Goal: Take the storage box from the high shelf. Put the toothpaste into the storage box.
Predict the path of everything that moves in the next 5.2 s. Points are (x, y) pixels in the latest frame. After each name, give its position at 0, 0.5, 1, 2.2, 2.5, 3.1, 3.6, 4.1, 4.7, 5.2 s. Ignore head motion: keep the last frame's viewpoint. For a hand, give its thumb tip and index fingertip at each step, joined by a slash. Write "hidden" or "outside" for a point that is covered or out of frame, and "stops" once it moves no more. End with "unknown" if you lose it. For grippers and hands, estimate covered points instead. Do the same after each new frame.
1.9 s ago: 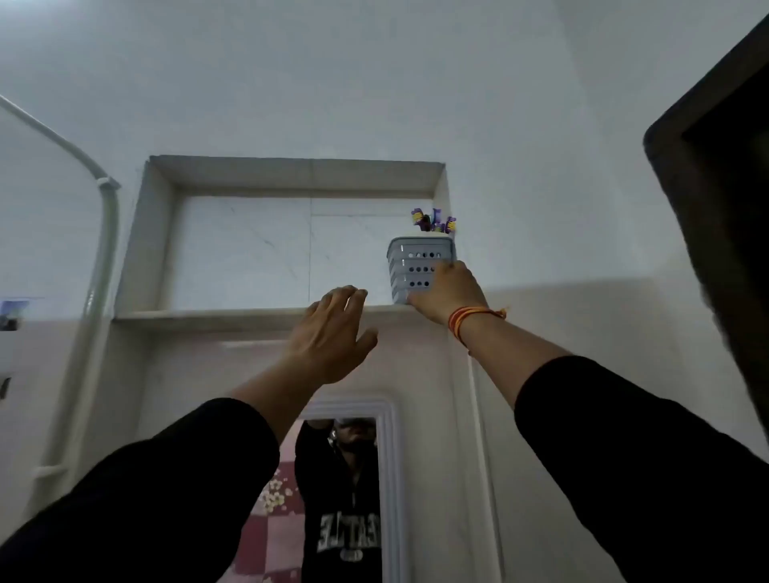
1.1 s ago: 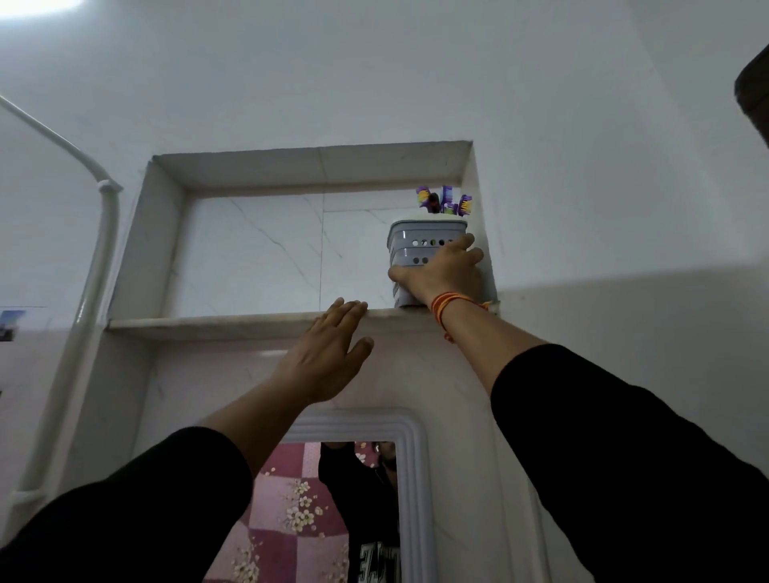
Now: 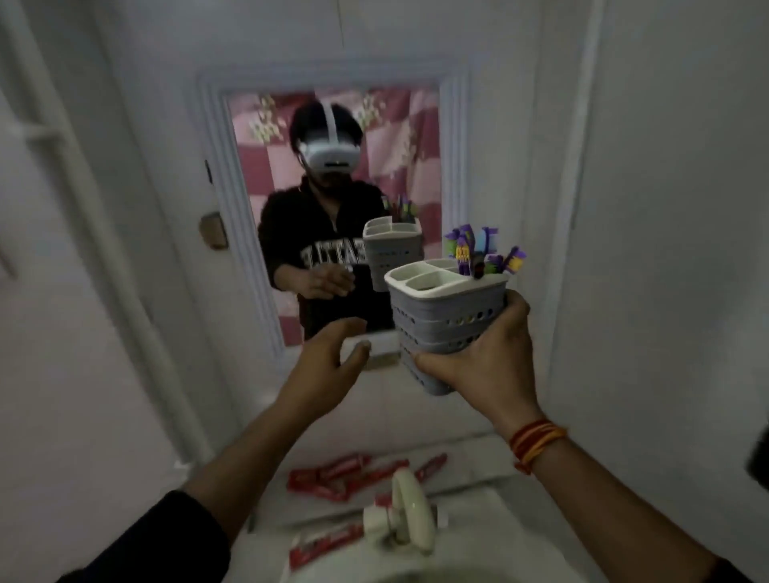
grey storage box with toothbrushes: (447, 322) (478, 479) (484, 497) (481, 506) (482, 506) (481, 498) (480, 498) (480, 502) stops
red toothpaste tube with white cap: (389, 501) (389, 501) (389, 501) (389, 501) (389, 501) (389, 501) (414, 470) (468, 413) (485, 465) (483, 469)
red toothpaste tube: (375, 476) (375, 476) (375, 476) (375, 476) (375, 476) (375, 476) (375, 476) (375, 476) (385, 475) (393, 474)
left hand: (367, 341)/(365, 322) (397, 458)/(396, 456) (426, 481)/(420, 467) (453, 447)/(459, 447) (400, 479)/(398, 477) (370, 503)/(372, 490) (394, 446)/(399, 445) (465, 386)/(466, 385) (473, 454)/(482, 449) (394, 477)/(386, 466)
right hand: (415, 359)/(487, 291) (440, 523)/(508, 466) (452, 547)/(507, 504) (461, 561)/(501, 503) (459, 563)/(497, 505) (455, 549)/(491, 491) (455, 558)/(476, 493) (457, 552)/(493, 504) (457, 554)/(493, 502) (458, 562)/(490, 508)

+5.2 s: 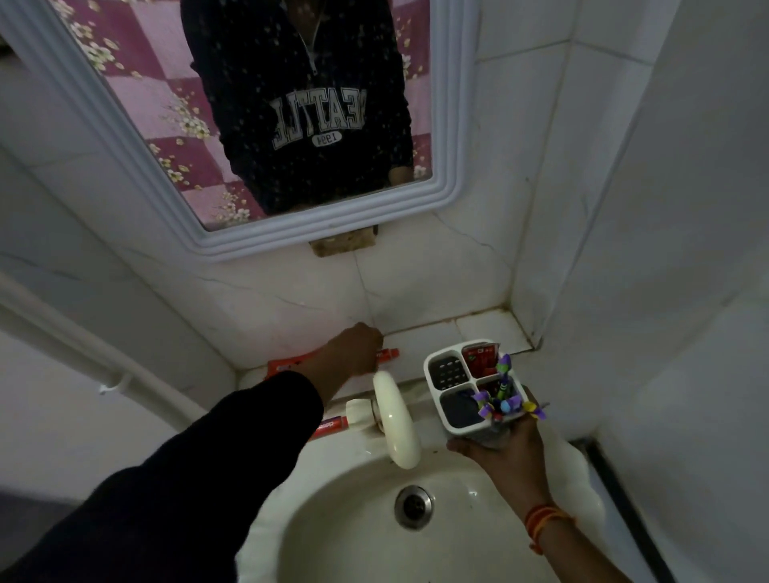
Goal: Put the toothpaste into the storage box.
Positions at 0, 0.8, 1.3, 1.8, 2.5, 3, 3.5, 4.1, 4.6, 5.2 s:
red toothpaste tube: (380, 357) (456, 412) (469, 410) (466, 411) hidden hidden hidden hidden hidden hidden
red toothpaste tube: (327, 428) (327, 428) (327, 428) (322, 420) (451, 413) stops
small red toothpaste tube: (310, 387) (310, 387) (310, 387) (310, 387) (310, 387) hidden hidden (445, 382) (438, 379) (441, 373)
large red toothpaste tube: (292, 362) (292, 362) (292, 362) (292, 362) (292, 362) (292, 362) (292, 362) hidden hidden (309, 371)
left hand: (379, 363)/(371, 351) (452, 397)/(458, 384) (354, 362)/(357, 362) (324, 431)/(323, 415) (449, 389)/(457, 378) (350, 374)/(365, 364) (337, 368)/(343, 361) (422, 377)/(430, 358) (445, 352)/(441, 355) (326, 371)/(332, 355)
right hand: (448, 451)/(486, 392) (455, 451)/(485, 391) (444, 447)/(477, 403) (441, 448)/(480, 389) (452, 446)/(480, 402) (444, 450)/(484, 387) (450, 449)/(479, 391) (452, 438)/(479, 421) (448, 453)/(480, 399) (445, 453)/(479, 387)

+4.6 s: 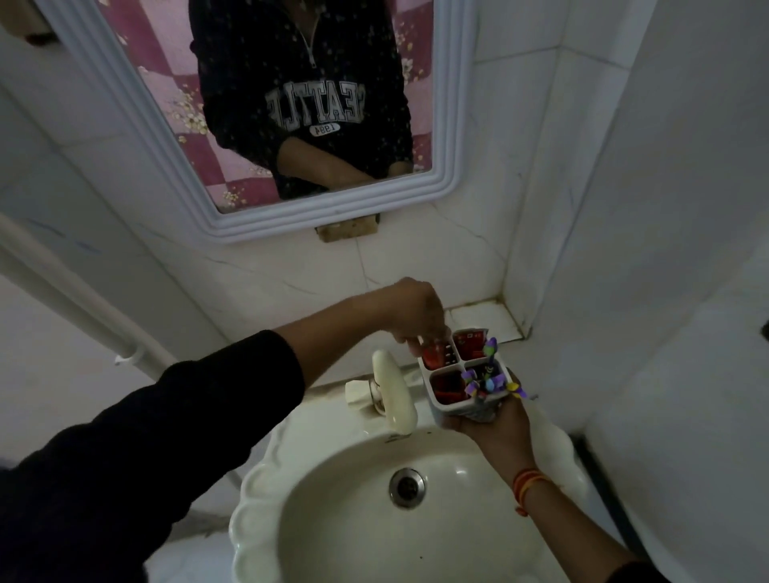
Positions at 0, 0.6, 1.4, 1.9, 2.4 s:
grey storage box with toothbrushes: (464, 376) (464, 374) (463, 376) (463, 377) (473, 349)
red toothpaste tube with white cap: (470, 344) (469, 344) (471, 344) (470, 344) (483, 315)
red toothpaste tube: (448, 392) (439, 385) (445, 395) (452, 392) (463, 352)
large red toothpaste tube: hidden (310, 352) (428, 353) (439, 354) (457, 313)
left hand: (441, 332)/(437, 336) (327, 355)/(332, 340) (430, 333)/(441, 320) (450, 333)/(435, 333) (453, 269)/(437, 307)
right hand: (441, 428)/(472, 381) (439, 426)/(471, 369) (446, 404)/(474, 396) (481, 381)/(476, 370) (460, 392)/(478, 357)

